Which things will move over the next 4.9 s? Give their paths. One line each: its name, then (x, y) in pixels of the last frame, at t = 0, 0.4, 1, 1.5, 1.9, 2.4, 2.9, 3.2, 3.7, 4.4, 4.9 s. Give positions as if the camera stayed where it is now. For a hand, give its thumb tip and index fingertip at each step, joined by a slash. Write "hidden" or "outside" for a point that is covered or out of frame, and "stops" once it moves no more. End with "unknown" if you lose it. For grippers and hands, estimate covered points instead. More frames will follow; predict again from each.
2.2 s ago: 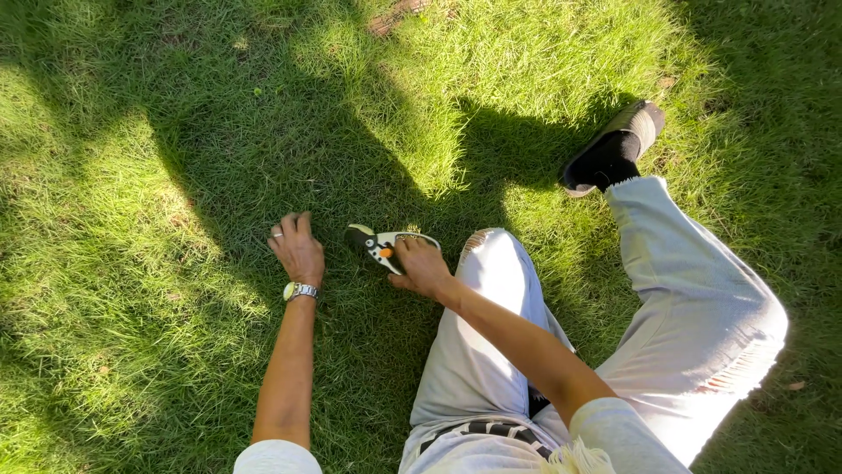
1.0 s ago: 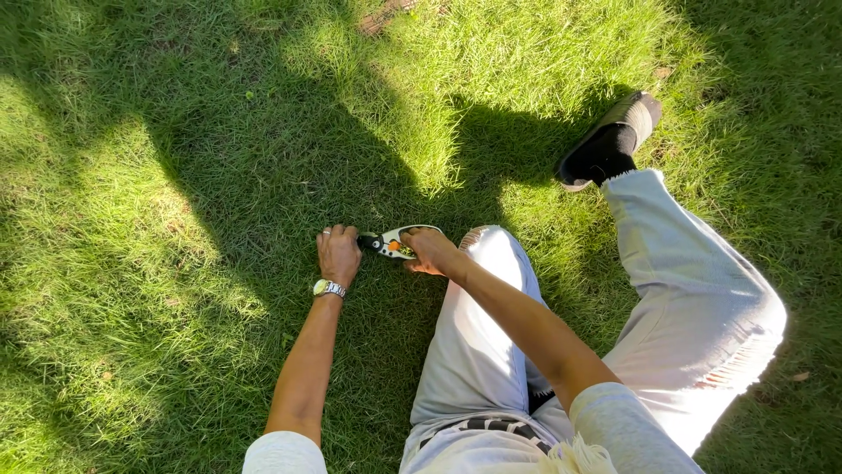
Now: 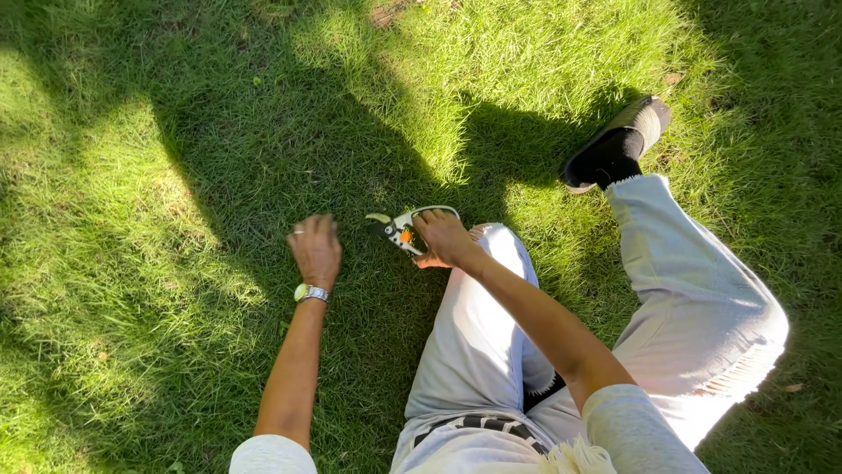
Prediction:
white pruning shears with orange lock: (405, 234) (403, 232) (397, 232) (382, 234) (411, 225) (386, 248) (410, 232) (418, 216) (400, 238) (421, 215) (392, 242)
left hand: (334, 227)/(329, 215) (353, 229)/(353, 225) (346, 225)/(348, 218) (341, 224)/(339, 219) (364, 236)/(352, 224) (338, 245)/(339, 237) (332, 234)/(326, 225) (378, 240)/(359, 227) (362, 233)/(364, 230) (369, 237)/(354, 220) (348, 242)/(348, 239)
right hand: (417, 268)/(416, 224) (417, 267)/(412, 216) (409, 258)/(407, 228) (398, 258)/(398, 239) (420, 260)/(423, 212) (399, 279)/(392, 233) (424, 259)/(419, 217) (437, 245)/(427, 198) (417, 265)/(405, 222) (431, 246)/(431, 202) (409, 271)/(395, 224)

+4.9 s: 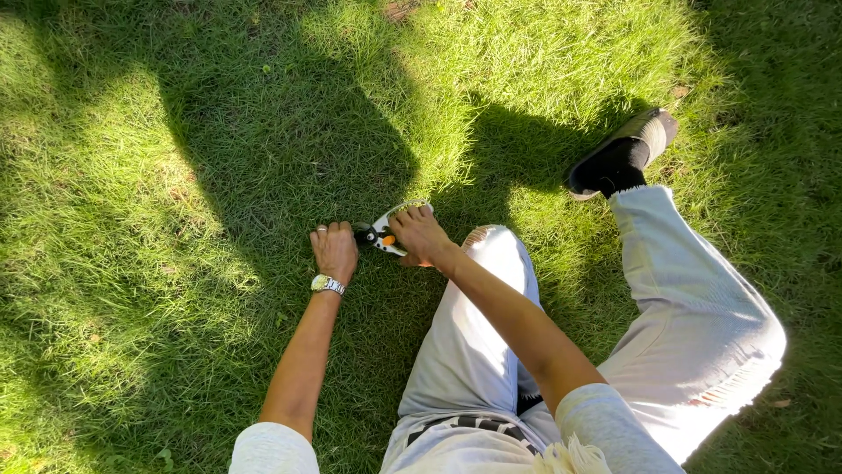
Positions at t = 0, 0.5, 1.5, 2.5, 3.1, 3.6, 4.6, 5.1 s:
white pruning shears with orange lock: (388, 237) (391, 235) (382, 260) (381, 255) (366, 237) (369, 237) (384, 243) (372, 239)
left hand: (344, 235)/(344, 232) (330, 234)/(328, 232) (345, 221)/(345, 210) (322, 224)/(325, 219) (325, 214)/(323, 213) (325, 218)/(326, 216) (331, 235)/(325, 222) (327, 229)/(330, 226)
right hand: (404, 268)/(392, 219) (404, 262)/(399, 225) (373, 280)/(386, 274) (383, 296)/(392, 248) (387, 271)/(380, 227) (389, 274)/(385, 226) (402, 283)/(398, 229) (402, 261)/(388, 235)

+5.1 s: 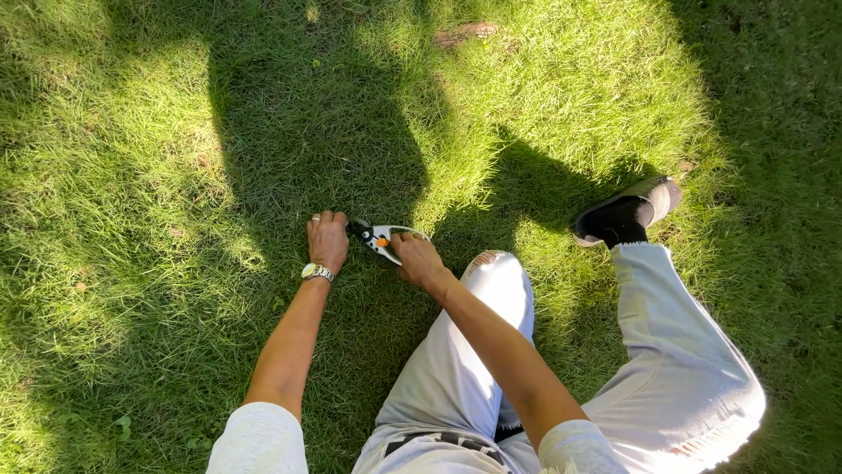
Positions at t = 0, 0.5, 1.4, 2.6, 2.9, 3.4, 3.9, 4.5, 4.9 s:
white pruning shears with orange lock: (382, 241) (389, 246) (378, 246) (394, 254) (401, 259) (398, 254) (414, 253) (388, 266) (408, 264)
left hand: (340, 223)/(342, 221) (342, 226)/(342, 223) (340, 225)/(341, 222) (345, 243)/(350, 237) (345, 243)/(348, 239) (337, 246)/(339, 239) (373, 251)/(362, 233) (346, 252)/(350, 248) (346, 250)/(348, 242)
right hand: (406, 268)/(397, 240) (405, 284)/(404, 234) (396, 273)/(394, 249) (419, 280)/(410, 255) (421, 292)/(413, 248) (422, 280)/(412, 255) (429, 291)/(430, 247) (404, 300)/(401, 256) (422, 300)/(422, 257)

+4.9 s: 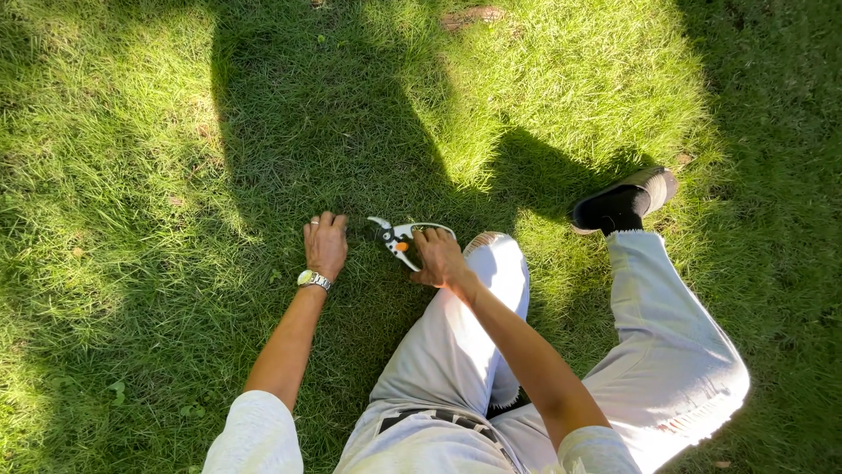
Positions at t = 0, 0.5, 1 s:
white pruning shears with orange lock: (401, 244) (404, 248) (392, 261)
left hand: (340, 227)/(342, 220) (347, 249)/(350, 244) (351, 248)/(352, 244)
right hand: (414, 280)/(415, 237) (418, 287)/(419, 240) (404, 296)/(406, 251)

